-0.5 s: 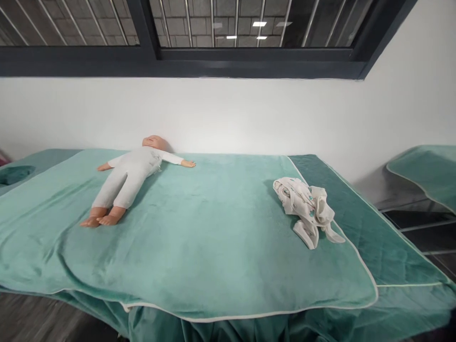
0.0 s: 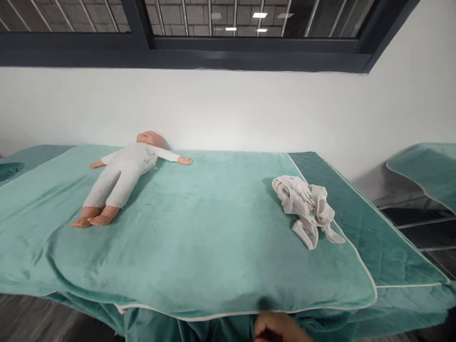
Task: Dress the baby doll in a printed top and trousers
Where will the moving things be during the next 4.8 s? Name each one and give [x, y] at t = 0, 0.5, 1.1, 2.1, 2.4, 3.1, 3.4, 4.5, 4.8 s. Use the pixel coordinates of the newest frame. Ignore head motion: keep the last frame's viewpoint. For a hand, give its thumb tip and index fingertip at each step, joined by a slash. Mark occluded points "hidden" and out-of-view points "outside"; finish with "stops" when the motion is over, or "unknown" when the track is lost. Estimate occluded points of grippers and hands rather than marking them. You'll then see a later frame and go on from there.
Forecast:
white printed baby top: [293, 194] [293, 194] [311, 189] [273, 193] [263, 189] [260, 192] [256, 192] [246, 192] [244, 191]
white printed baby trousers: [313, 219] [313, 219] [313, 219] [313, 219] [313, 219] [290, 210] [291, 210] [281, 206] [274, 204]

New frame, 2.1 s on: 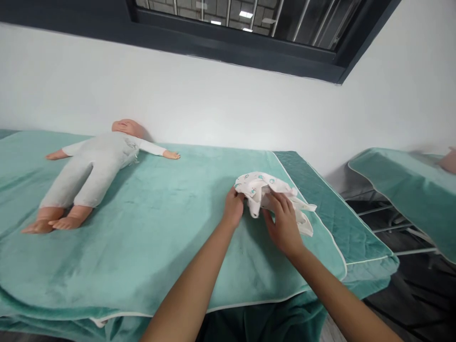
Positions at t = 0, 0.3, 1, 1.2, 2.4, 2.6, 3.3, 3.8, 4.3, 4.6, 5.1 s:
white printed baby top: [262, 188] [253, 184] [249, 187] [246, 187] [236, 187] [235, 186] [236, 190] [239, 191] [230, 195] [225, 197] [221, 198]
white printed baby trousers: [298, 215] [298, 215] [283, 203] [284, 203] [274, 199] [268, 198] [285, 207] [296, 214] [302, 213] [293, 201] [296, 202]
left hand: [247, 191]/[249, 185] [235, 186]/[239, 179] [232, 179]/[241, 175] [223, 178]/[232, 173] [215, 176]/[225, 168] [212, 177]/[221, 167] [209, 177]/[217, 168] [233, 185]/[228, 174] unknown

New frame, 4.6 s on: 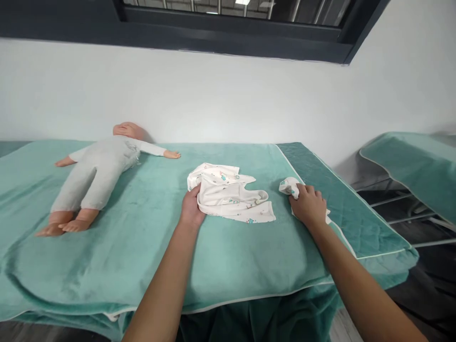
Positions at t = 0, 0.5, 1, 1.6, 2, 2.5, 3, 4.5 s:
white printed baby top: [228, 194] [224, 196] [201, 209] [215, 191] [209, 211] [220, 231] [210, 210] [214, 213]
white printed baby trousers: [298, 195] [298, 195] [307, 201] stops
left hand: [205, 182]/[207, 174] [204, 195]/[202, 179] [186, 175]/[201, 157] [181, 166]/[184, 159] [199, 187]/[195, 182] [223, 187]/[226, 182] [182, 174]/[199, 166] [199, 198]/[204, 191]
right hand: [296, 192]/[299, 183] [290, 190]/[300, 176] [219, 160]/[203, 153] [250, 162]/[236, 162] [222, 159]/[224, 165] [221, 141]/[222, 153] [219, 175]/[224, 176] [224, 198]/[217, 187]

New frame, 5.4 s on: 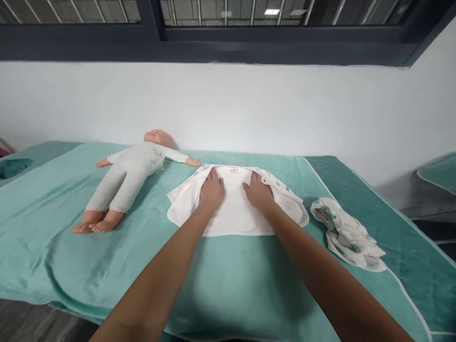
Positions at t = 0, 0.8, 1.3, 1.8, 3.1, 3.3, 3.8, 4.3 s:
left hand: [220, 178]/[213, 168] [223, 178]/[214, 171] [224, 180]/[215, 173] [225, 187]/[216, 179] [191, 218]/[183, 200] [175, 198]/[167, 194] [163, 181]/[162, 183] [186, 186]/[185, 183]
right hand: [246, 182]/[253, 173] [237, 181]/[241, 174] [238, 180]/[244, 172] [237, 187]/[245, 178] [226, 227]/[232, 207] [215, 206]/[222, 192] [205, 192]/[211, 180] [207, 189]/[213, 178]

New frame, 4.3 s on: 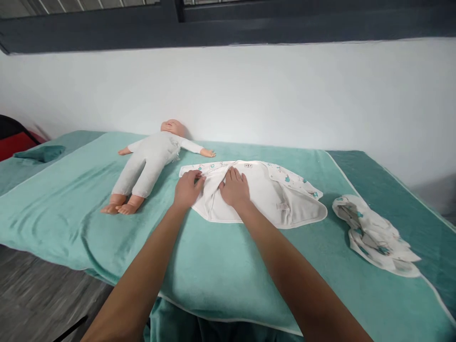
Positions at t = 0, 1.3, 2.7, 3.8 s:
left hand: [202, 177]/[200, 173] [202, 173]/[204, 173] [202, 173]/[204, 172] [212, 182]/[215, 176]
right hand: [222, 180]/[228, 170] [313, 185]/[321, 187] [280, 186]/[277, 176] [270, 185]/[271, 175]

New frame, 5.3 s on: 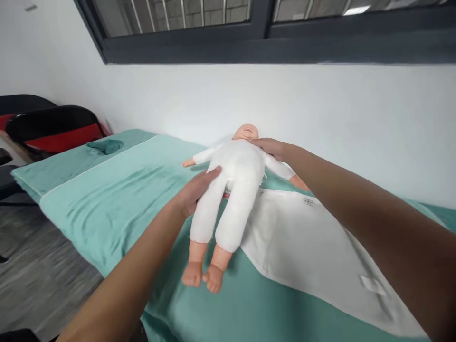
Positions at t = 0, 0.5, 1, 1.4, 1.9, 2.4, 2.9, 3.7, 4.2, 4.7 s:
baby doll with white cloth body: [237, 168] [327, 225] [331, 238] [337, 238] [356, 249] [354, 249] [354, 251] [348, 232] [326, 224] [326, 227]
white printed baby top: [306, 242] [306, 242] [306, 242] [306, 242] [279, 242] [275, 242] [275, 238] [280, 245] [363, 280] [295, 230]
left hand: [222, 166]/[228, 174] [328, 235]/[307, 221] [303, 236]/[302, 228] [311, 243]/[308, 231] [274, 212]/[273, 210] [261, 198]/[262, 203] [266, 200]/[266, 202] [291, 201]/[290, 204] [304, 187]/[304, 192] [300, 216]/[299, 213]
right hand: [247, 141]/[249, 147] [327, 183]/[325, 176] [279, 198]/[275, 186] [269, 203]/[267, 195] [290, 200]/[290, 193] [288, 205]/[293, 204] [302, 193]/[298, 189] [383, 220]/[376, 223] [354, 224]/[341, 209] [356, 221]/[342, 211]

